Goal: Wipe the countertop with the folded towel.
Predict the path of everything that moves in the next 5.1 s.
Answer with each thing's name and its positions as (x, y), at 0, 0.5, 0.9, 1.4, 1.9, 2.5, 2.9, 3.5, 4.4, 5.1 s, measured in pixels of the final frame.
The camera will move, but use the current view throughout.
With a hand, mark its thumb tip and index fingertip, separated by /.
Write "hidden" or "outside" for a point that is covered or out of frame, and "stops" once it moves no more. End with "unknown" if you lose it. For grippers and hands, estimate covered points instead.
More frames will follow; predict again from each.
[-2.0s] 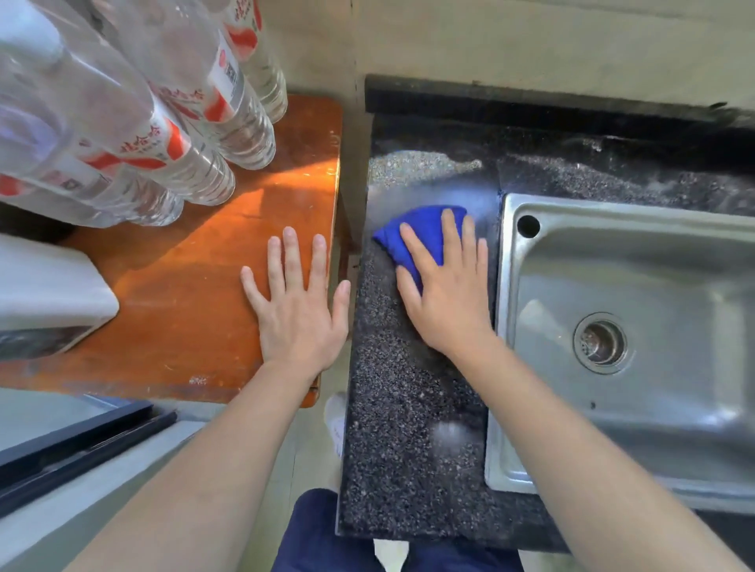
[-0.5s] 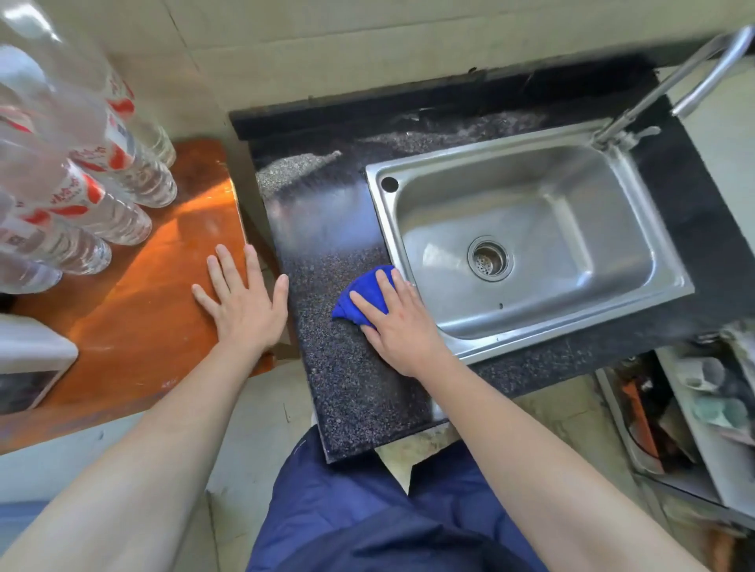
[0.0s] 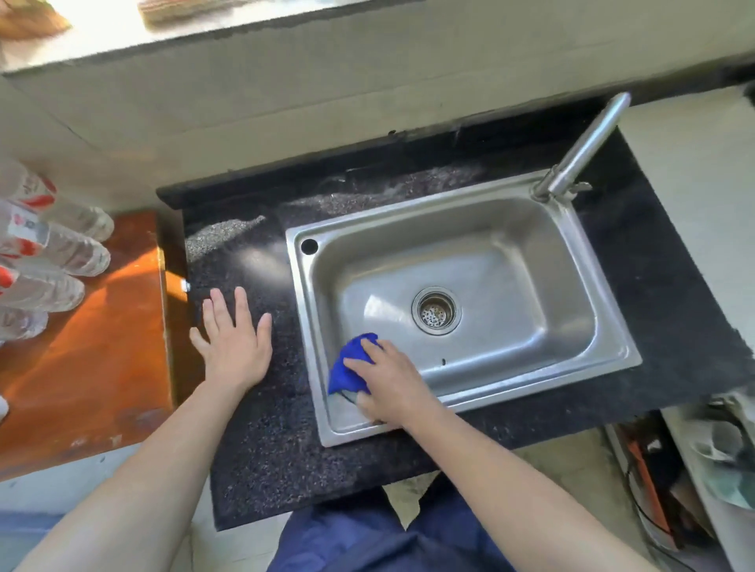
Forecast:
blue towel: (353, 363) (488, 181) (485, 162) (419, 175) (531, 137) (523, 141) (442, 168) (387, 180) (372, 180) (301, 193)
left hand: (263, 316)/(236, 292) (357, 263)/(335, 236) (358, 266)/(338, 227) (357, 265)/(334, 226) (358, 261)/(336, 223) (359, 262)/(336, 222) (358, 264)/(336, 224) (359, 265)/(336, 224) (361, 264)/(336, 224) (276, 280)/(252, 253)
right hand: (361, 396)/(353, 369) (482, 197)/(492, 172) (476, 167)/(485, 154) (407, 193)/(417, 173) (504, 147)/(529, 138) (492, 142)/(530, 136) (429, 182)/(452, 161) (382, 198)/(393, 176) (361, 200)/(369, 181) (284, 213)/(290, 189)

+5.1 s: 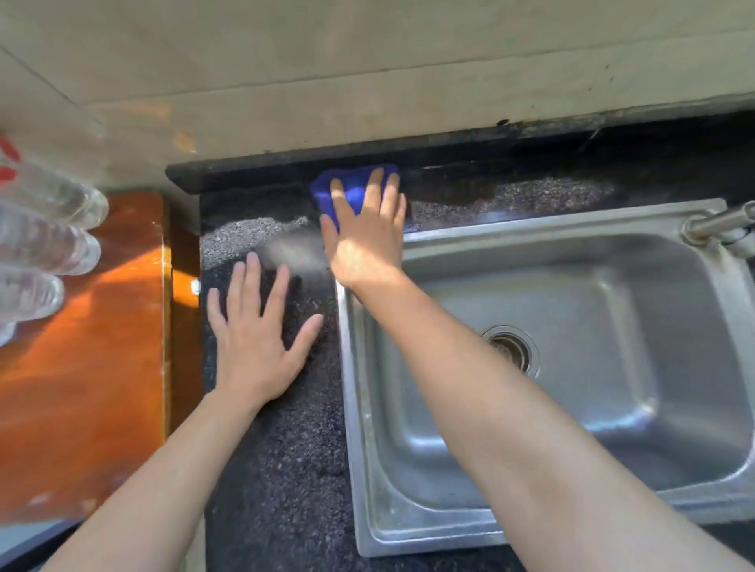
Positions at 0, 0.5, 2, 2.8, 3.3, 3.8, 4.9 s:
blue towel: (355, 193) (523, 175) (475, 173) (325, 194) (342, 195) (226, 221) (213, 259)
left hand: (312, 316)/(281, 271) (298, 335)/(265, 289) (303, 338)/(265, 290) (300, 339)/(266, 288) (200, 351)/(162, 301) (181, 348)/(157, 303) (169, 345)/(156, 303)
right hand: (329, 219)/(342, 184) (500, 187)/(528, 162) (445, 189)/(467, 180) (320, 217)/(333, 183) (334, 213)/(358, 184) (249, 244)/(261, 217) (228, 285)/(243, 246)

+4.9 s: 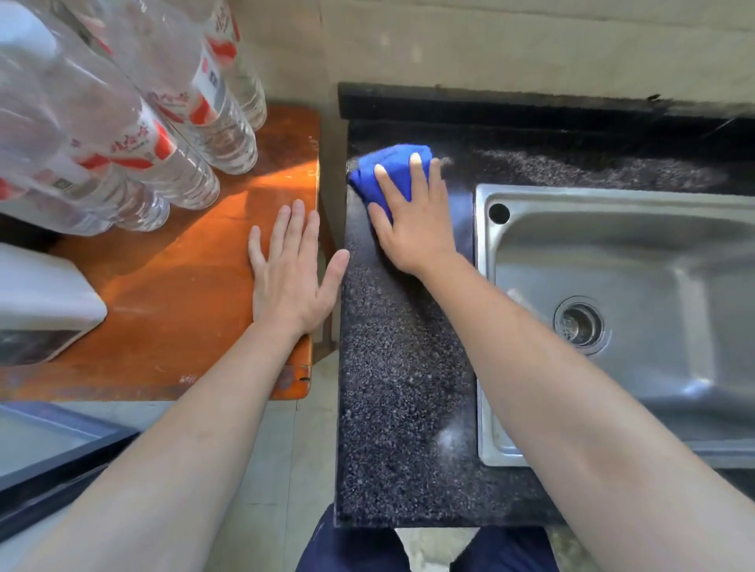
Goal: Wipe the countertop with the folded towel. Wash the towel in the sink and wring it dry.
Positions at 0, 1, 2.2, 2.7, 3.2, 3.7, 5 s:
blue towel: (389, 175) (506, 421) outside (749, 353) (737, 325) (693, 330) (693, 330)
left hand: (341, 248)/(310, 214) (526, 387)/(429, 263) (599, 309)/(527, 240) outside/(647, 290) outside/(725, 281) outside (682, 337)/(644, 302)
right hand: (375, 208)/(386, 176) (639, 377)/(610, 342) outside outside outside outside (703, 351)/(697, 305)

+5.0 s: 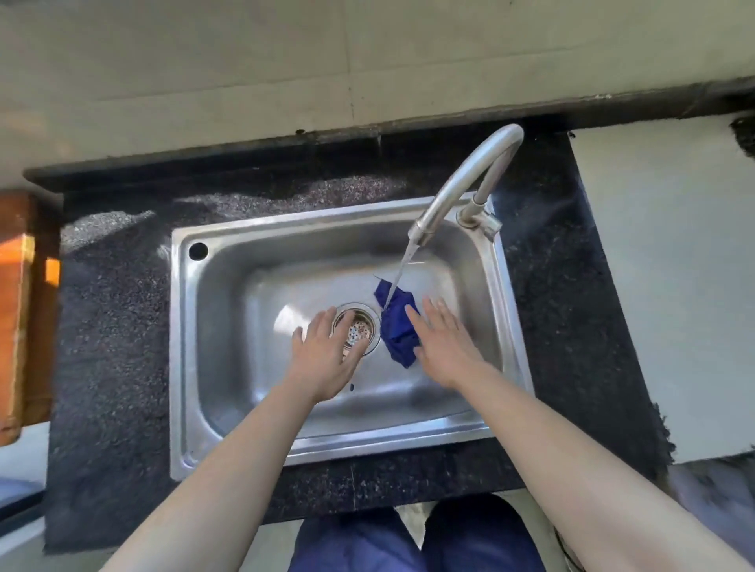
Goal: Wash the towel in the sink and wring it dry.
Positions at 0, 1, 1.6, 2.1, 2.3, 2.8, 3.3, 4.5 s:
blue towel: (399, 322) (390, 303) (394, 331) (372, 314) (373, 296) (377, 315) (378, 335) (385, 328)
left hand: (363, 338)/(349, 309) (340, 342)/(329, 332) (370, 326)/(360, 305) (326, 296)/(326, 294) (321, 283)/(321, 279) (360, 337)/(349, 305) (367, 319)/(364, 333) (323, 336)/(321, 321)
right hand: (418, 343)/(411, 302) (415, 334)/(417, 328) (403, 339)/(406, 330) (413, 280)/(412, 282) (422, 276)/(421, 280) (388, 347)/(387, 297) (385, 317)/(401, 331) (379, 323)/(393, 324)

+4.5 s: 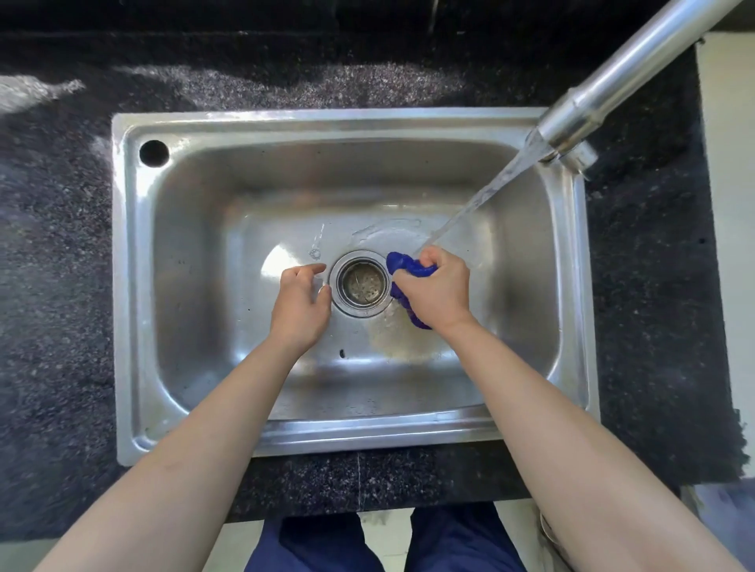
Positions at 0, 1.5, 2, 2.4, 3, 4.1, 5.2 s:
blue towel: (410, 284) (385, 290) (412, 248) (393, 267) (443, 253) (453, 238) (425, 258)
left hand: (324, 286)/(322, 266) (372, 256)/(388, 247) (369, 227)/(380, 213) (377, 275)/(360, 258) (386, 232)/(395, 248) (413, 206)/(421, 209) (435, 153)/(444, 181)
right hand: (400, 276)/(422, 280) (393, 286)/(387, 283) (475, 219)/(472, 233) (424, 268)/(435, 232) (484, 224)/(474, 242) (439, 273)/(450, 229) (471, 238)/(462, 226)

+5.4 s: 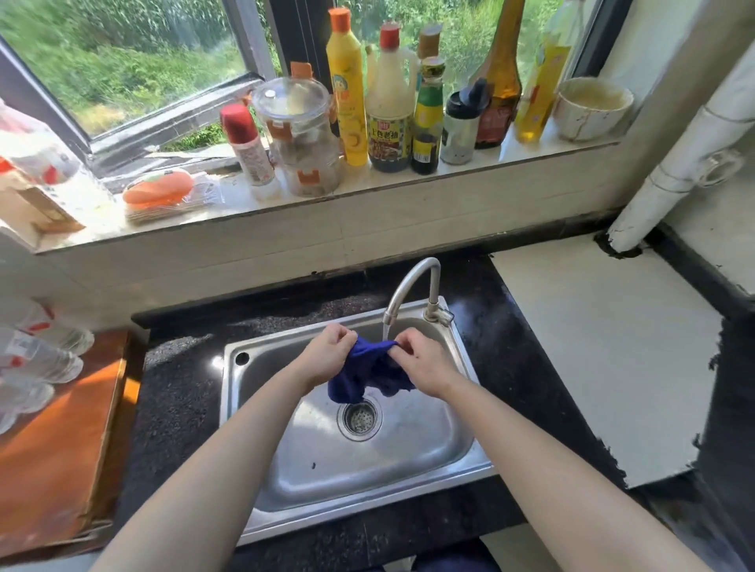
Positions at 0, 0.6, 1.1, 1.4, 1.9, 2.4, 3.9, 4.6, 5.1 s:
blue towel: (369, 369) (387, 366) (423, 374) (400, 368) (381, 384) (372, 374) (389, 359) (375, 353) (366, 358)
left hand: (356, 332)/(354, 342) (345, 350)/(352, 348) (382, 374)/(373, 357) (396, 374)/(395, 372) (352, 359)/(355, 358) (343, 337)/(347, 344) (371, 358)/(369, 342) (359, 360)/(356, 340) (339, 337)/(336, 351)
right hand: (391, 347)/(396, 350) (404, 340)/(406, 342) (424, 342)/(415, 342) (414, 339)/(402, 339) (427, 368)/(417, 370) (402, 344)/(406, 363) (407, 373)/(395, 357) (386, 363)/(377, 345) (389, 334)/(393, 348)

